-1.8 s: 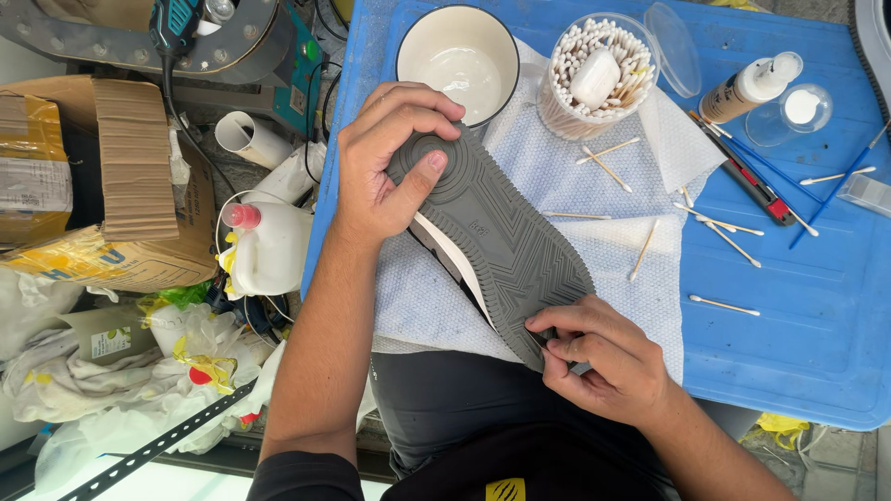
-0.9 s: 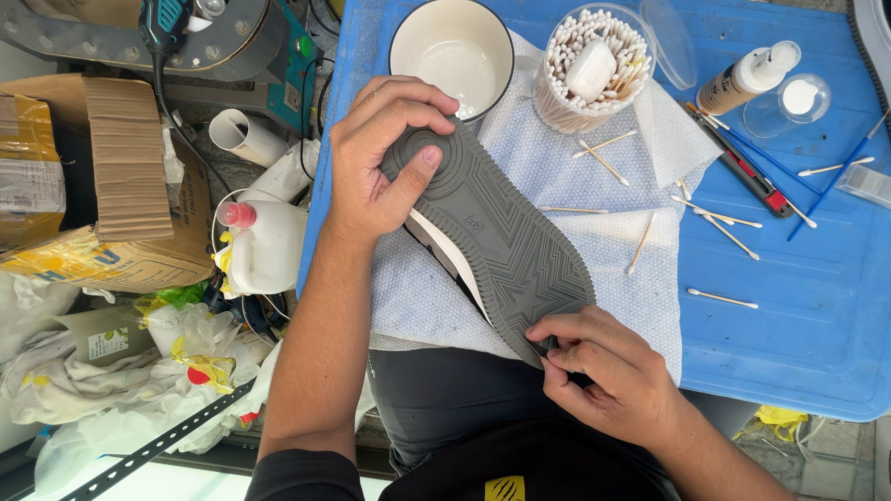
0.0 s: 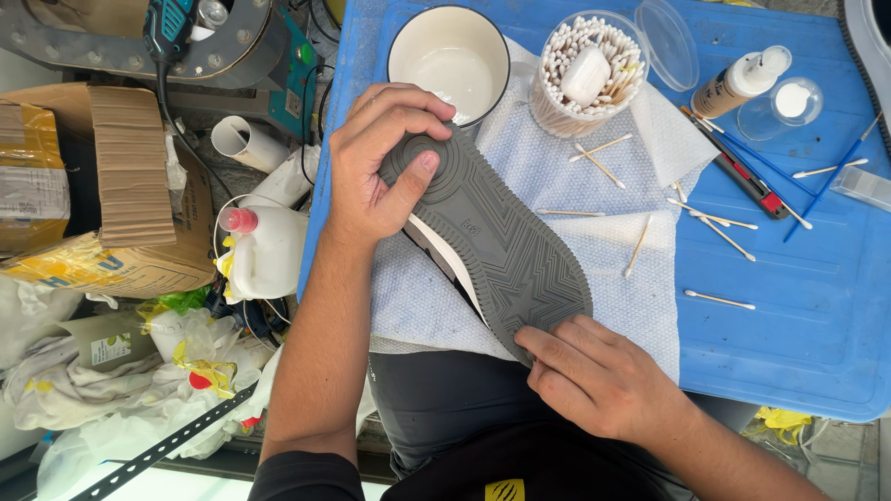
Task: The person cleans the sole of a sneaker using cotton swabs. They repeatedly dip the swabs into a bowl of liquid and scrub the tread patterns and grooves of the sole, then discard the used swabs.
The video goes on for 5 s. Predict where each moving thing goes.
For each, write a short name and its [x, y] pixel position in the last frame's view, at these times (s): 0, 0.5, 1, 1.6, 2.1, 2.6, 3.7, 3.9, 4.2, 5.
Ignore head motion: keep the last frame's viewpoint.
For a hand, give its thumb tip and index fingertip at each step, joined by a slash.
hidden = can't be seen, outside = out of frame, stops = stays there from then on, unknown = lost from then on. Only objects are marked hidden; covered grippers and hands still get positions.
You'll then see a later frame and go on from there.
black and gray sneaker with gray sole: [483, 248] [479, 236] [479, 236] [479, 236] [470, 240] [473, 243] [494, 236] [486, 233] stops
trapezoid utility blade: [577, 332] [601, 306] [585, 294] [562, 284] [555, 285] [540, 282] [633, 270] [612, 263] [596, 264] [596, 265]
left hand: [442, 153]/[441, 133] [494, 204]/[489, 181] [532, 260]/[531, 239] [321, 212]/[283, 199] [414, 228]/[396, 219] [431, 234]/[415, 219] [509, 287]/[501, 269] [534, 309]/[556, 264] [543, 309]/[547, 284] [566, 261]/[576, 248]
right hand: [529, 359]/[561, 376] [600, 318]/[623, 309] [597, 304]/[619, 296] [533, 287]/[546, 278] [526, 291]/[540, 280] [527, 290]/[546, 286] [629, 282]/[641, 272] [619, 281]/[627, 266] [592, 278]/[600, 255] [598, 277]/[604, 261]

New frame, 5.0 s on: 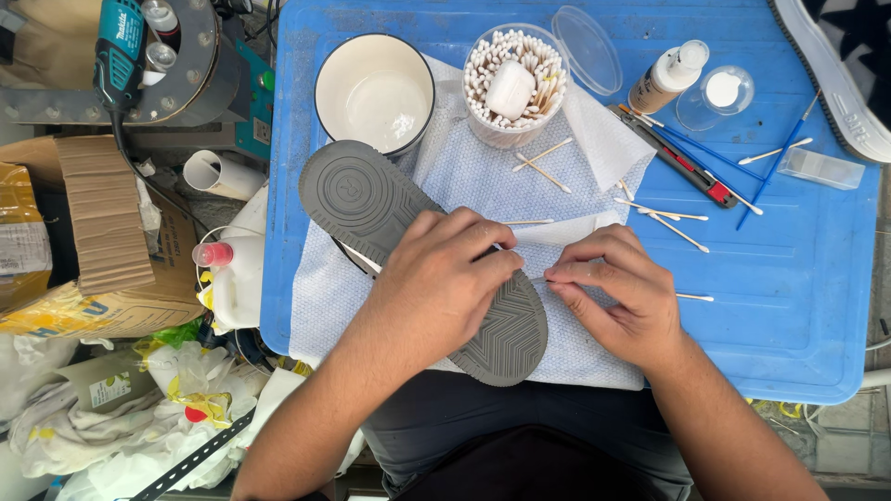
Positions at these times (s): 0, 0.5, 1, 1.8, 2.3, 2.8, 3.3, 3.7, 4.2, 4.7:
trapezoid utility blade: [546, 280] [544, 287] hidden hidden hidden [547, 298] [545, 292] [542, 292] [587, 248] [636, 218]
left hand: [509, 282]/[518, 268] [502, 278]/[512, 268] [503, 277]/[511, 266] [501, 278]/[512, 268] [501, 278]/[512, 268] [498, 280]/[512, 268] [500, 278]/[511, 268] [503, 280]/[513, 270] [522, 312]/[518, 297] [533, 306]/[530, 282]
right hand: [550, 291]/[552, 275] [544, 297]/[546, 279] [541, 302]/[540, 286] [540, 305]/[539, 287] [539, 303]/[535, 287] [538, 308]/[532, 290] [544, 300]/[539, 286] [543, 305]/[538, 290] [588, 257]/[588, 244] [650, 233]/[656, 231]

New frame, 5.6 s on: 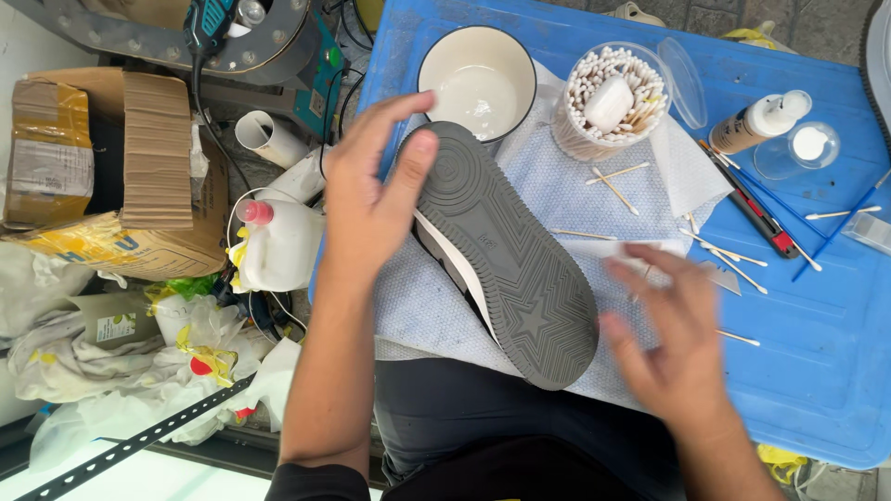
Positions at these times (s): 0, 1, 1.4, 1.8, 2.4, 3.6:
black and gray sneaker with gray sole: [496, 256] [487, 245] [499, 251] [504, 257] [527, 271] [481, 290]
left hand: [428, 142]/[423, 106] [433, 137]/[453, 113] [389, 144]/[429, 104] [399, 184]/[413, 111] [376, 268]/[393, 151] [297, 272]/[343, 190]
right hand: [607, 321]/[615, 269] [463, 351]/[488, 243] [534, 394]/[550, 320] [558, 412]/[611, 297] [715, 368]/[661, 260] [605, 392]/[657, 247]

